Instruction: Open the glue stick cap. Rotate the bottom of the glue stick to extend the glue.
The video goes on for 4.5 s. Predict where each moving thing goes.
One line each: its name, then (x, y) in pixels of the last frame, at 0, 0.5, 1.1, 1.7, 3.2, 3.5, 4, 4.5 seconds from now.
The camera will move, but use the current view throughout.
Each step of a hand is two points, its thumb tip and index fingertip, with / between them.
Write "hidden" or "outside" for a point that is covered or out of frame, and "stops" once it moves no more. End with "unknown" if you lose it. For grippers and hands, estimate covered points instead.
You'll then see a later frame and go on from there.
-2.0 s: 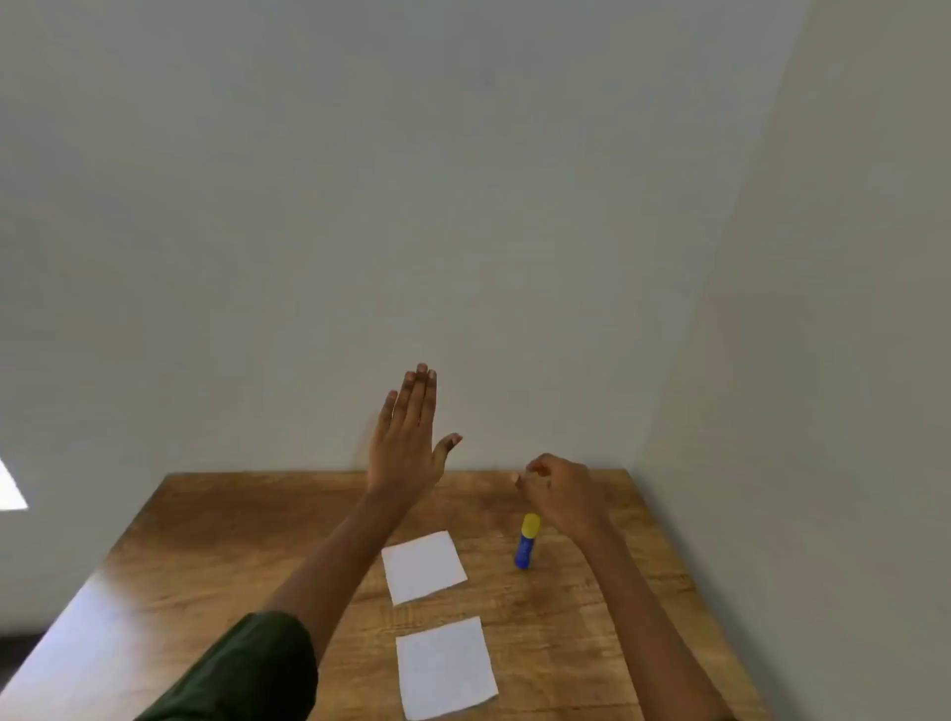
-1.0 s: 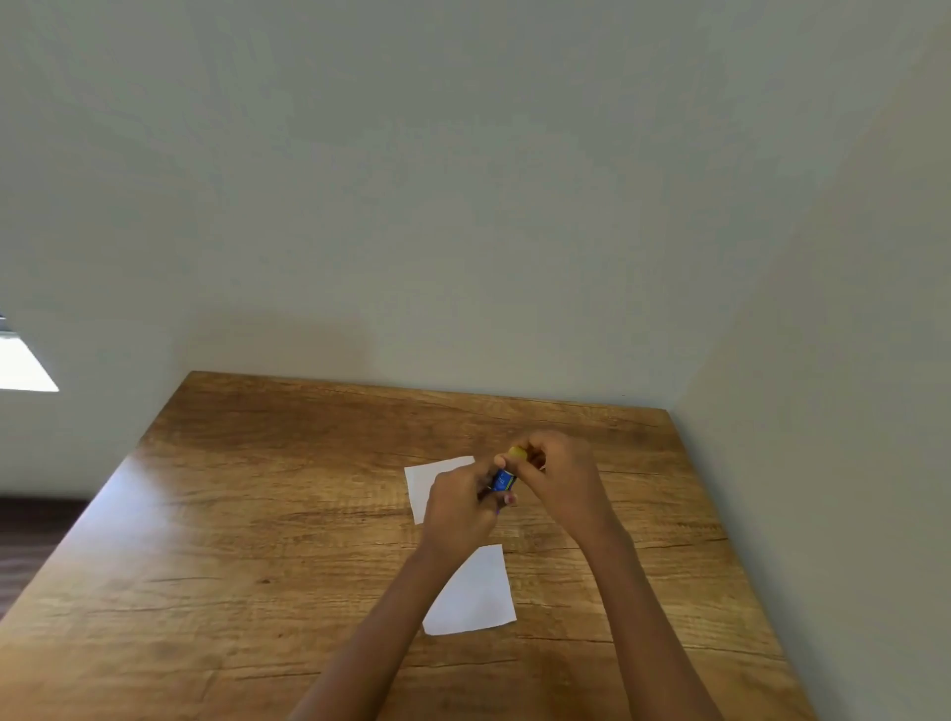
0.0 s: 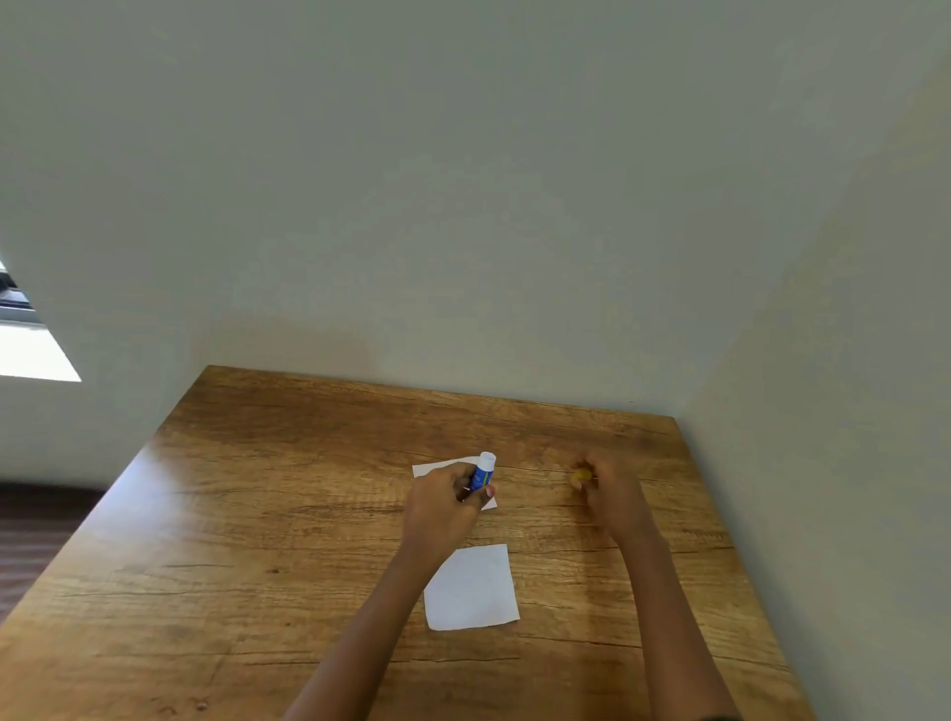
blue glue stick: (480, 476) (463, 472) (457, 454) (461, 445) (476, 426) stops
left hand: (491, 481)/(482, 467) (470, 462)/(465, 462) (464, 450)/(463, 449) (468, 443)/(472, 443) (481, 425)/(483, 420) (487, 427)/(490, 426) stops
right hand: (580, 483)/(569, 471) (514, 473)/(519, 450) (477, 473)/(465, 477) (468, 460)/(456, 479) (500, 437)/(471, 445) (494, 440)/(471, 465) (490, 449)/(476, 456) (500, 447)/(476, 457)

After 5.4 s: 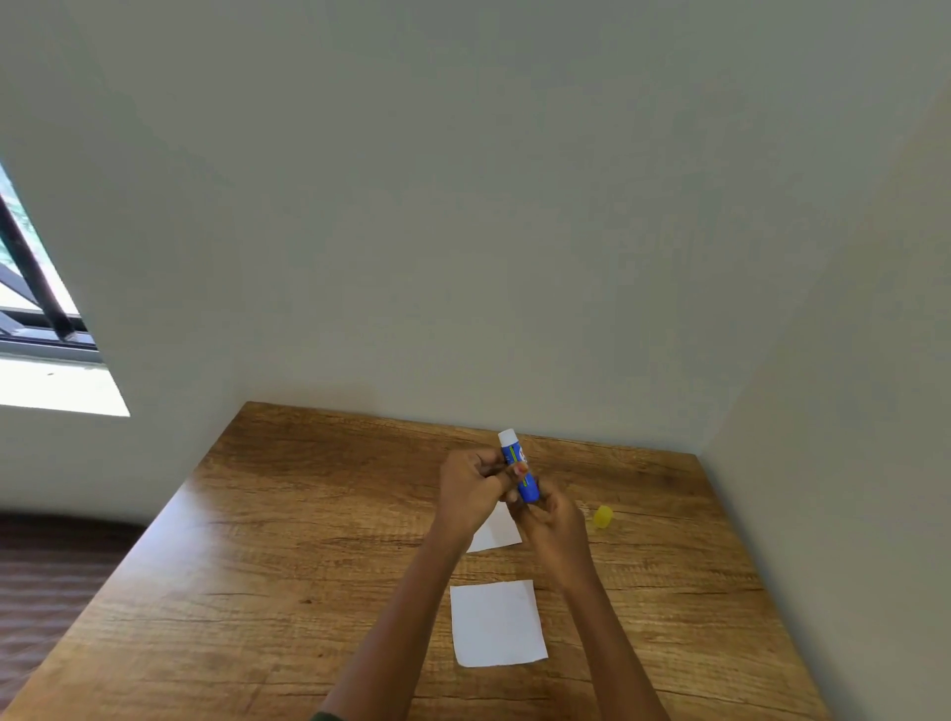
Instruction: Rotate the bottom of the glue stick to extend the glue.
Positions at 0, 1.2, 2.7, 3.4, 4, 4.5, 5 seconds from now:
right hand: (504, 491)/(510, 487) (517, 482)/(504, 482) (510, 492)/(500, 487) (512, 486)/(511, 483) (509, 492)/(519, 485) (511, 485)/(507, 487) (525, 480)/(505, 497)

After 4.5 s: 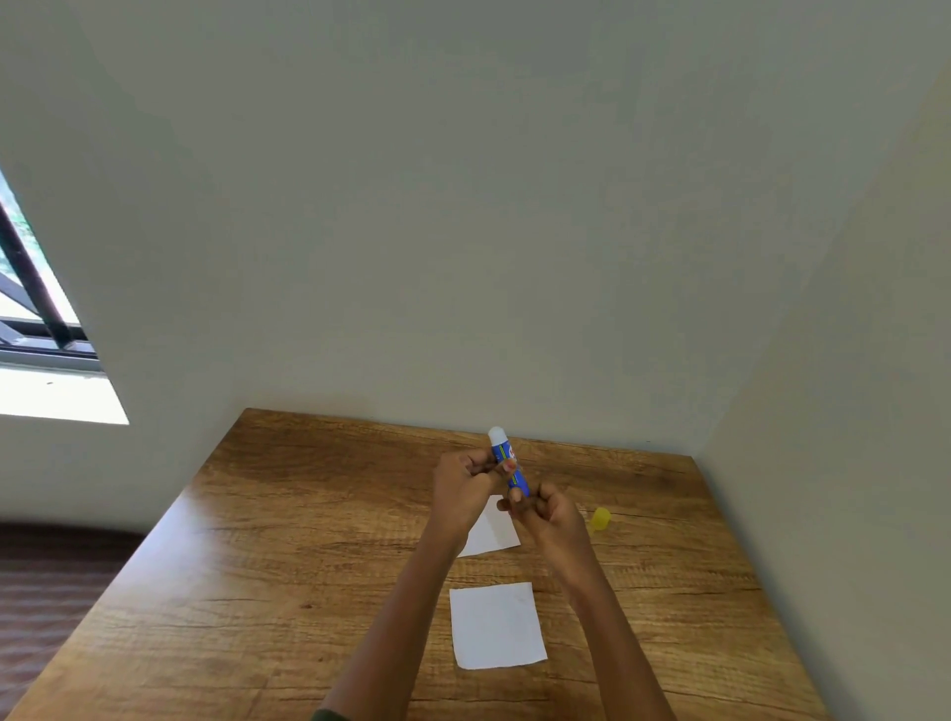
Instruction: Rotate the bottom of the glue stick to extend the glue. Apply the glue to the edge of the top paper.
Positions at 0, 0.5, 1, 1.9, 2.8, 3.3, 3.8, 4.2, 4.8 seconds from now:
blue glue stick: (508, 462) (512, 466) (515, 475) (485, 501) (467, 504) (470, 505) (486, 502) (499, 500) (519, 492)
left hand: (512, 467)/(516, 458) (516, 469)/(520, 462) (522, 482)/(522, 471) (465, 532)/(445, 479) (455, 531)/(447, 478) (461, 528)/(449, 478) (467, 534)/(447, 477) (465, 534)/(448, 476) (464, 533)/(455, 486)
right hand: (510, 488)/(505, 489) (524, 482)/(504, 500) (507, 498)/(522, 460) (478, 509)/(484, 489) (454, 509)/(461, 494) (457, 508)/(465, 495) (469, 502)/(480, 493) (483, 498)/(494, 493) (506, 488)/(517, 495)

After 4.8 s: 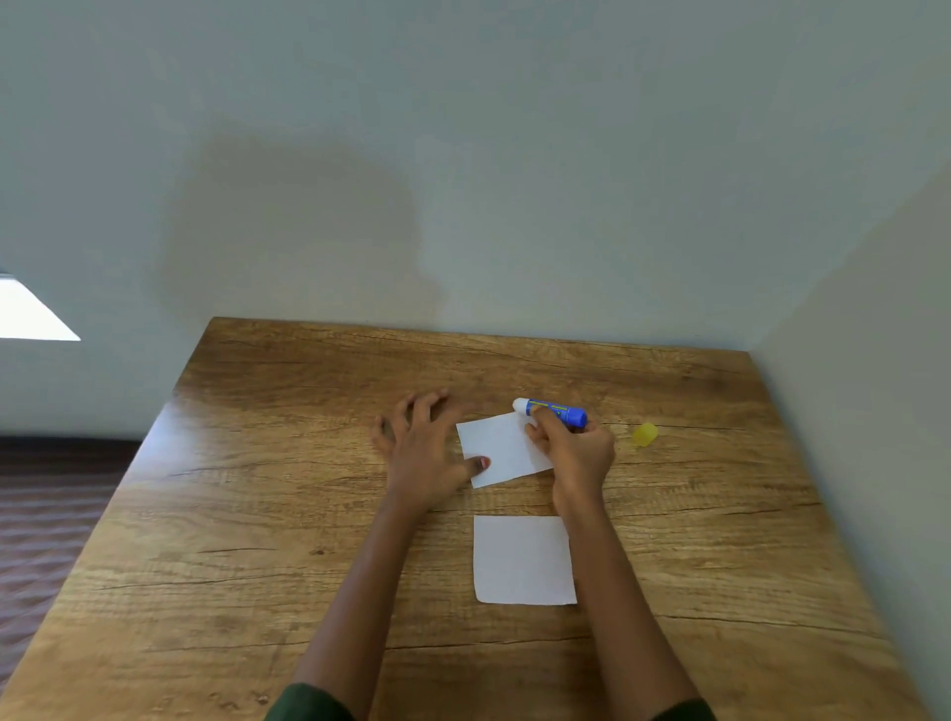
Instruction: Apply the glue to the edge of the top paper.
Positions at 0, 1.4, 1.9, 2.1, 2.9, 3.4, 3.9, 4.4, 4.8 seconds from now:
blue glue stick: (551, 412) (561, 413) (569, 407) (570, 404) (566, 400) (573, 412) (581, 428) (588, 439) (601, 434)
left hand: (488, 458)/(475, 405) (486, 457)/(499, 426) (489, 432)/(496, 429) (508, 448)/(504, 427) (511, 449)/(520, 418) stops
right hand: (535, 407)/(549, 415) (541, 412)/(558, 415) (555, 407)/(565, 407) (552, 412)/(564, 400) (547, 402)/(566, 407) (554, 416)/(570, 419) (564, 433)/(583, 435) (569, 445)/(583, 444) (589, 433)/(595, 441)

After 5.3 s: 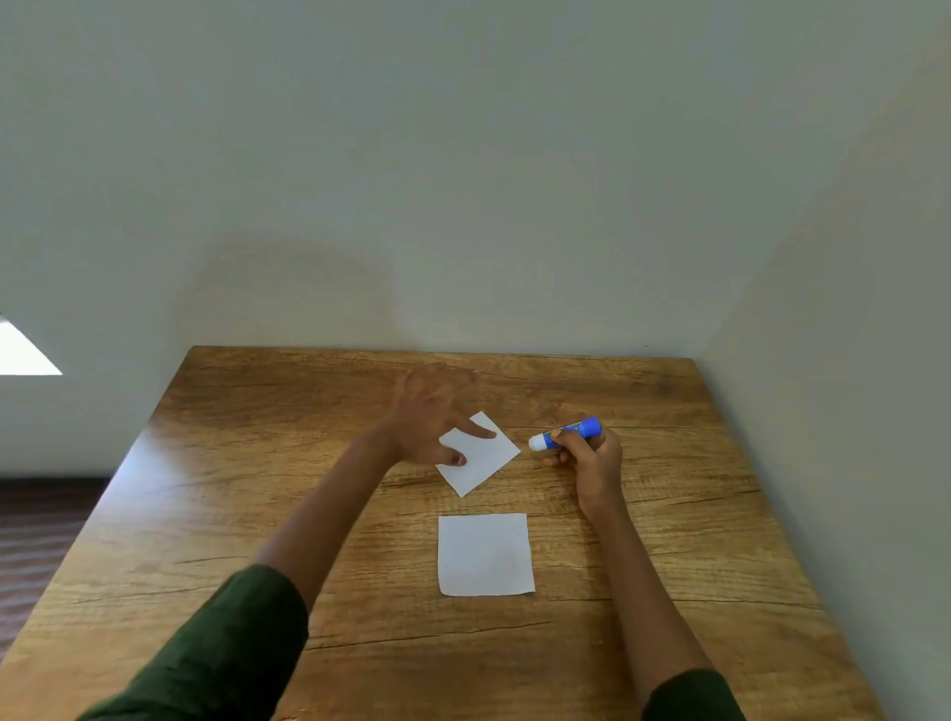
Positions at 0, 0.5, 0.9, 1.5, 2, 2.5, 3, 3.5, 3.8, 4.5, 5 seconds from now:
blue glue stick: (566, 434) (566, 435) (541, 405) (534, 403) (537, 419) (541, 437) (543, 445) (519, 462) (489, 463) (509, 464) (533, 464)
left hand: (467, 458)/(492, 426) (492, 451)/(481, 414) (497, 453)/(481, 423) (497, 454)/(483, 425) (497, 453)/(482, 424) (497, 454)/(481, 424) (490, 431)/(479, 431) (486, 448)/(479, 421) stops
right hand: (552, 432)/(558, 436) (553, 432)/(557, 437) (527, 406)/(537, 412) (519, 407)/(533, 408) (523, 425)/(536, 426) (528, 446)/(540, 447) (531, 452)/(540, 454) (501, 467)/(513, 466) (476, 471)/(482, 460) (493, 468)/(502, 463) (518, 467)/(533, 473)

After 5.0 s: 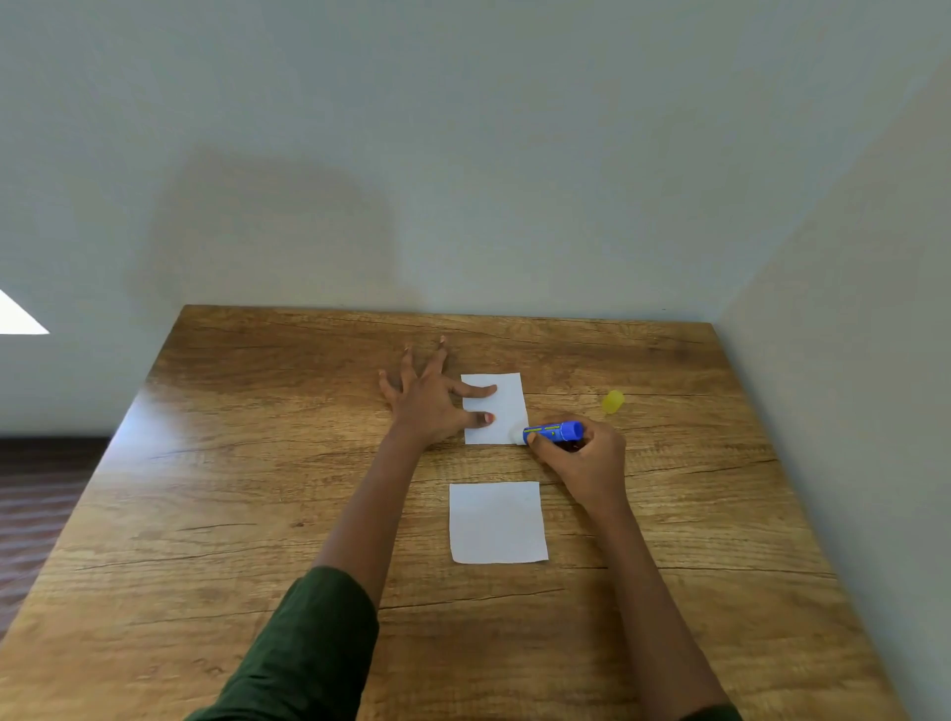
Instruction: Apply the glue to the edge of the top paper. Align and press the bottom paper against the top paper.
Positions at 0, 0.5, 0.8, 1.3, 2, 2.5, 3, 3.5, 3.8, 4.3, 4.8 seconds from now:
blue glue stick: (548, 433) (563, 433) (569, 428) (589, 407) (579, 394) stops
smaller white paper: (495, 409) (495, 409) (495, 409) (493, 412) (492, 414) (491, 417) (482, 418) (485, 415) (485, 403) (481, 409) (473, 416)
left hand: (496, 414)/(488, 386) (496, 414)/(488, 385) (497, 415)/(489, 387) (492, 413)/(491, 388) (485, 414)/(497, 388) (484, 415)/(497, 392) (486, 418)/(480, 354) (483, 417)/(473, 342) (465, 377)/(446, 330) (476, 409)/(474, 397) (464, 417)/(459, 411)
right hand: (531, 435)/(546, 441) (544, 434)/(560, 442) (551, 429)/(566, 437) (581, 410)/(600, 382) (569, 405)/(588, 383) (566, 401)/(571, 390) (497, 401)/(510, 373) (477, 402)/(496, 395) (490, 385)/(509, 387) (499, 397)/(513, 393) (523, 495)/(539, 476)

